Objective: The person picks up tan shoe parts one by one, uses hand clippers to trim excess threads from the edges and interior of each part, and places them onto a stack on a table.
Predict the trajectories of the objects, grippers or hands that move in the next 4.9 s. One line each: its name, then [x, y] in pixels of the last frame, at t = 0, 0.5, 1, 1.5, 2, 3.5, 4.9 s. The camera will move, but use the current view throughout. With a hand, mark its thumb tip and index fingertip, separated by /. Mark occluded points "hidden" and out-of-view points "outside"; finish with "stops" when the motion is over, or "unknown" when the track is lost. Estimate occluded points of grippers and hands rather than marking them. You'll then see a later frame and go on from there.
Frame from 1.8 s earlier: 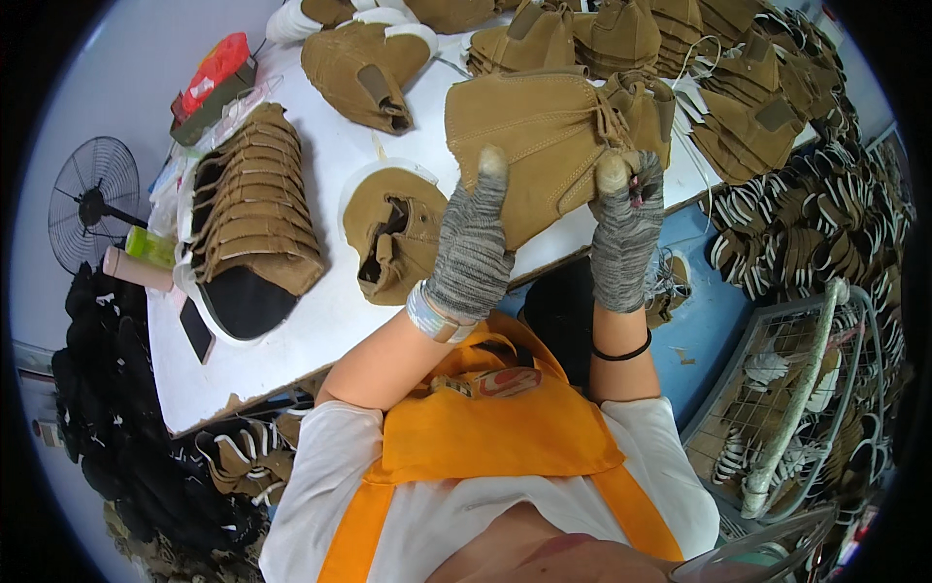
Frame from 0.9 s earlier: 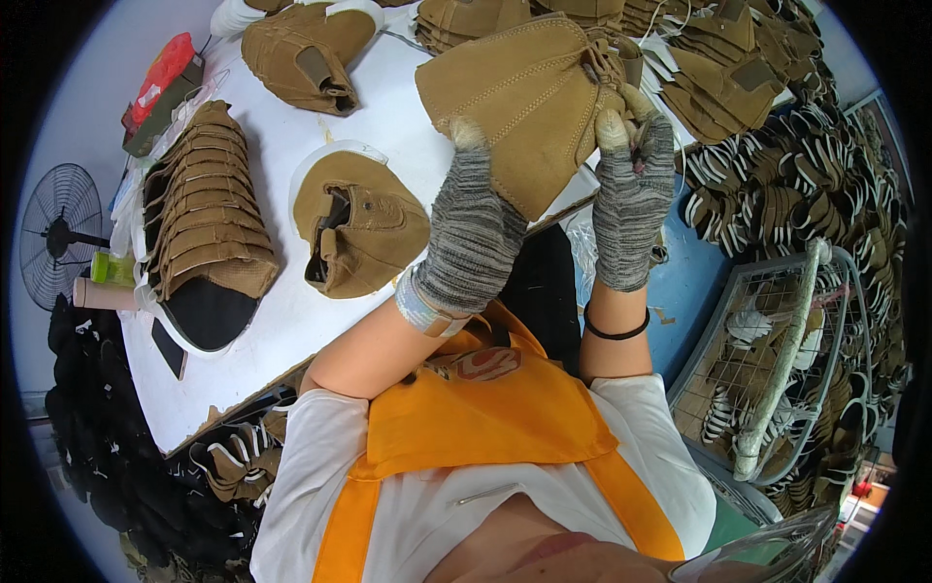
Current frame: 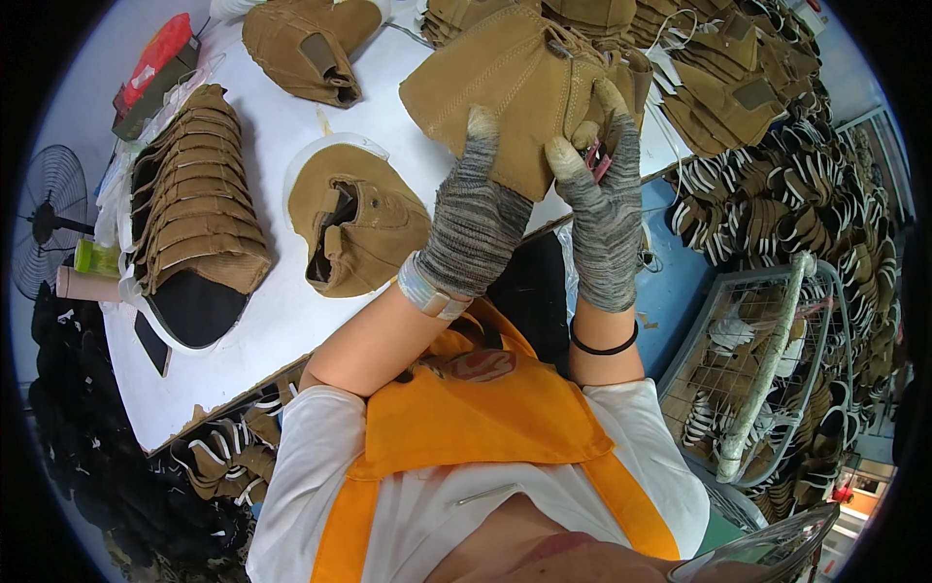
tan shoe upper with white toe: [507, 99] [497, 103] [501, 98] [518, 105] [514, 135] [492, 101] [488, 102]
pink thread clippers: [596, 157] [608, 156] [593, 167] [610, 174] [617, 186] [566, 197] [596, 184]
left hand: [472, 119]/[532, 111] [456, 127]/[529, 118] [534, 160]/[543, 140] [559, 213]/[559, 175] [416, 126]/[500, 106] [467, 136]/[546, 140] [508, 149]/[522, 132]
right hand: [549, 152]/[599, 85] [555, 147]/[572, 112] [561, 147]/[573, 124] [578, 161]/[585, 134] [572, 179]/[589, 139] [509, 181]/[558, 128] [550, 171]/[568, 114]

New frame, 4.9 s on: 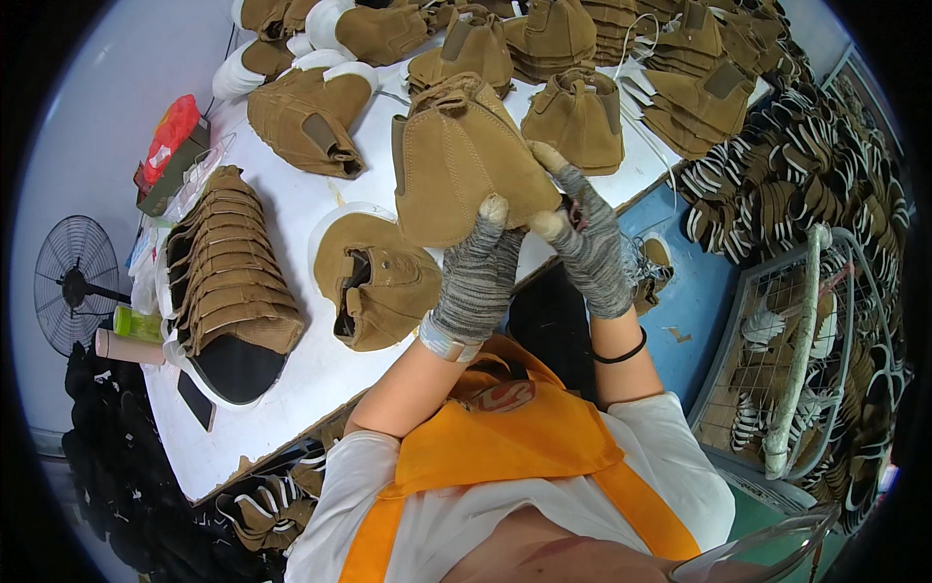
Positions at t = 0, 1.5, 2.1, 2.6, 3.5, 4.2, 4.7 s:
tan shoe upper with white toe: [466, 160] [467, 148] [481, 148] [478, 147] [476, 141] [488, 140] [490, 141]
pink thread clippers: [574, 214] [568, 198] [581, 236] [594, 209] [572, 224] [564, 240] [567, 254]
left hand: [488, 200]/[505, 180] [507, 211]/[491, 174] [437, 196]/[449, 169] [472, 219]/[455, 185] [491, 218]/[478, 180] [492, 223]/[470, 186] [478, 225]/[467, 188]
right hand: [528, 211]/[539, 156] [583, 178]/[548, 168] [585, 216]/[580, 174] [514, 208]/[516, 192] [503, 208]/[517, 193] [506, 212]/[514, 209] [503, 219]/[511, 219]

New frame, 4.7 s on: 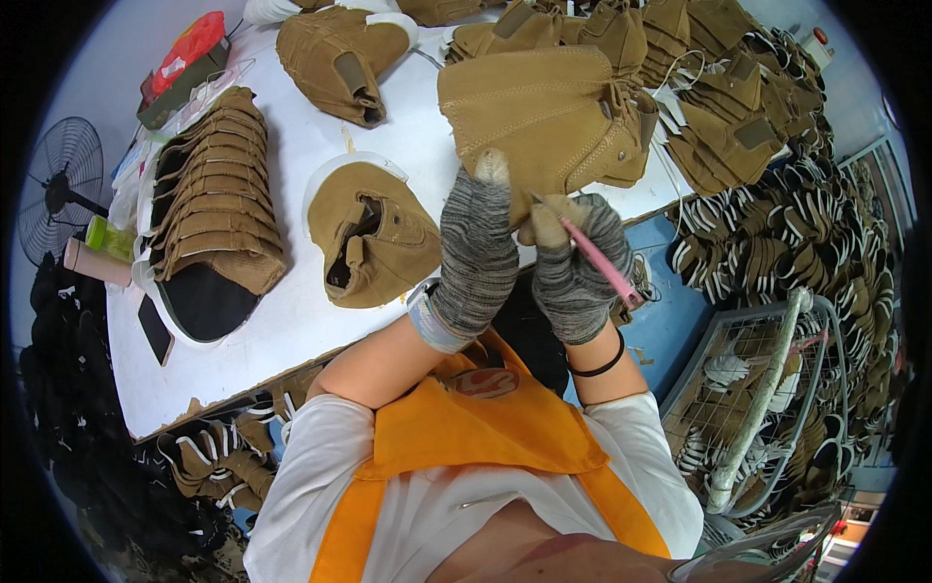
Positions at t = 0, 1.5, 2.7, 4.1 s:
tan shoe upper with white toe: [539, 122] [540, 133] [509, 111] [513, 123]
pink thread clippers: [591, 252] [591, 267] [648, 177] [572, 187]
left hand: [503, 203]/[505, 162] [509, 212]/[500, 170] [502, 188]/[514, 159] [552, 197]/[548, 179]
right hand: [538, 202]/[541, 204] [542, 219]/[555, 206] [605, 190]/[609, 159] [566, 206]/[588, 162]

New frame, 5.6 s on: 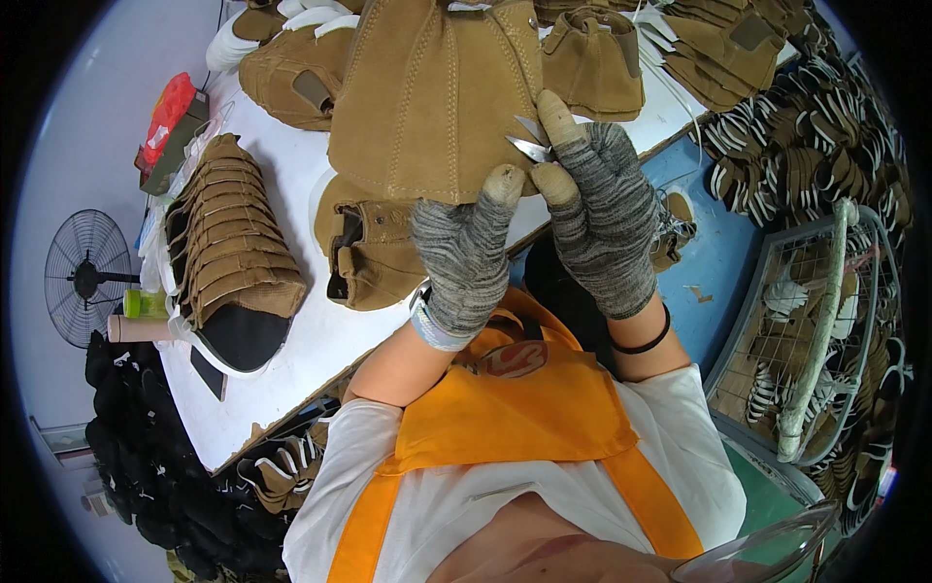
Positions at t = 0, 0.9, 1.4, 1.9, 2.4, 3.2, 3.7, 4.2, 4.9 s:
tan shoe upper with white toe: [437, 99] [431, 105] [437, 111] [420, 122] [418, 120] [450, 141] [468, 174] [413, 138] [437, 110]
pink thread clippers: [537, 144] [524, 137] [521, 149] [509, 166] hidden hidden hidden hidden hidden
left hand: [514, 176]/[498, 144] [499, 182]/[486, 147] [497, 179]/[486, 144] [496, 200]/[472, 156] [489, 182]/[471, 156] [524, 205]/[504, 172] [354, 156]/[471, 115] [462, 233]/[429, 179] [411, 191]/[439, 149]
right hand: [537, 166]/[546, 103] [532, 161]/[530, 106] [529, 169]/[528, 112] [522, 183]/[516, 131] [549, 146]/[539, 118] [531, 85]/[529, 53] [573, 113]/[567, 95] [607, 104]/[553, 108] [559, 122]/[532, 101]

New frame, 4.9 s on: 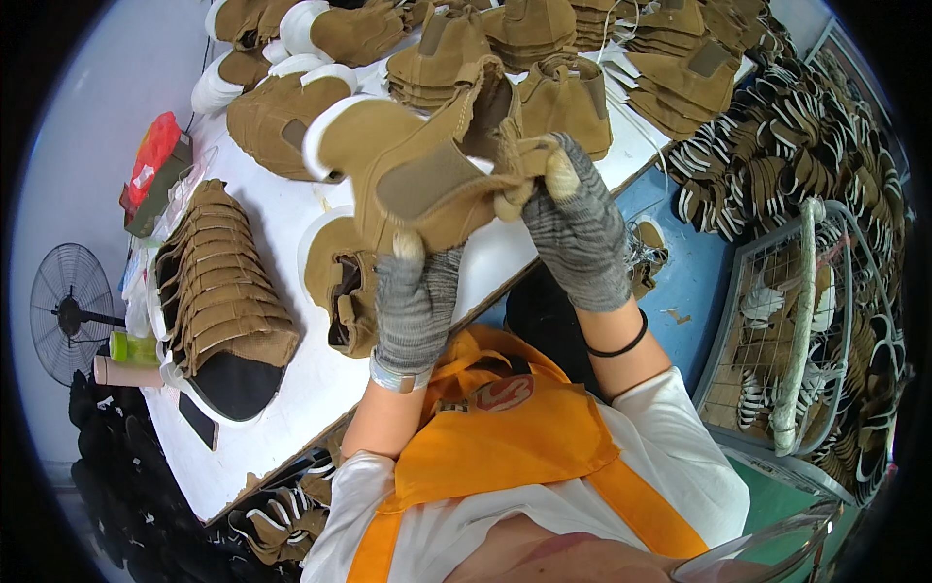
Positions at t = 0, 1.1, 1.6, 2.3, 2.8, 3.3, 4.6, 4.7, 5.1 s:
tan shoe upper with white toe: [430, 163] [430, 183] [413, 196] [419, 187] stops
pink thread clippers: hidden [487, 224] [497, 210] [507, 196] [513, 194] [521, 191] [460, 205] [455, 214] [465, 200]
left hand: [409, 241]/[428, 199] [469, 242]/[468, 216] [480, 255]/[472, 242] [467, 236]/[461, 231] [465, 247]/[454, 231] [459, 239]/[450, 227] [463, 240]/[458, 232] [462, 240]/[457, 230] [459, 240]/[450, 220]
right hand: [541, 172]/[515, 153] [490, 222]/[502, 199] [473, 212]/[469, 198] [509, 202]/[516, 184] [499, 183]/[500, 172] [507, 199]/[502, 183] [465, 220]/[462, 192] [466, 224]/[461, 196] [473, 208]/[471, 182]

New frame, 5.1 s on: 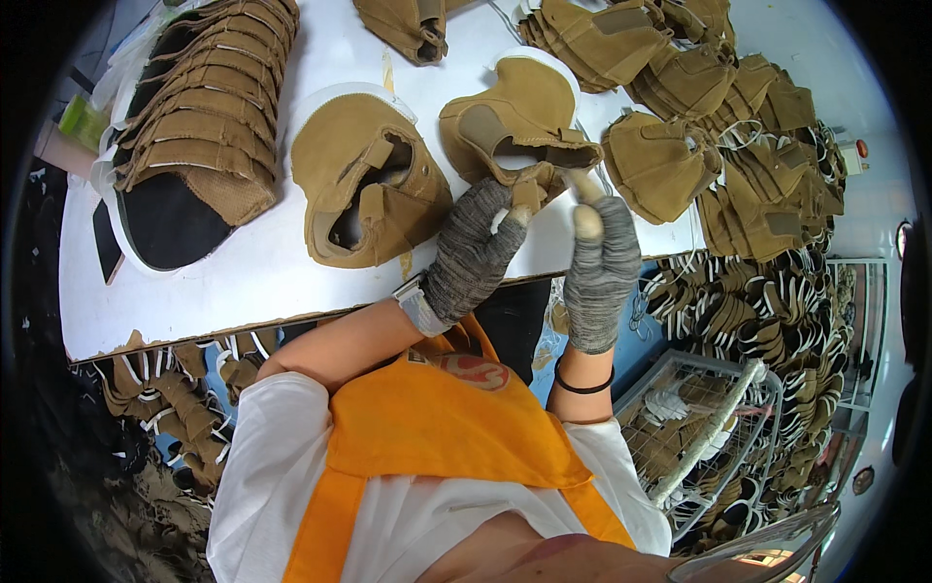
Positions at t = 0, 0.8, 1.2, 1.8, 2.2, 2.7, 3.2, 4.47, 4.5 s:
tan shoe upper with white toe: [517, 131] [521, 142] [523, 139] [534, 171] [532, 173] [531, 164] [532, 162] [530, 170] [529, 170]
pink thread clippers: [571, 189] [639, 139] [625, 140] [603, 130] [593, 122] [599, 136] [591, 144] stops
left hand: [527, 215]/[525, 188] [518, 235]/[525, 204] [528, 236]/[534, 219] [549, 140]/[552, 117] [546, 124]/[554, 114] [543, 126]/[549, 106] [538, 128]/[545, 104] [533, 116]/[543, 106] [533, 115]/[541, 104]
right hand: [581, 206]/[584, 176] [605, 121]/[593, 119] [588, 119]/[581, 141] [570, 120]/[559, 130] [564, 116]/[553, 125] [579, 125]/[556, 123] [565, 134]/[552, 130] [557, 137]/[550, 126] [558, 136]/[551, 127]

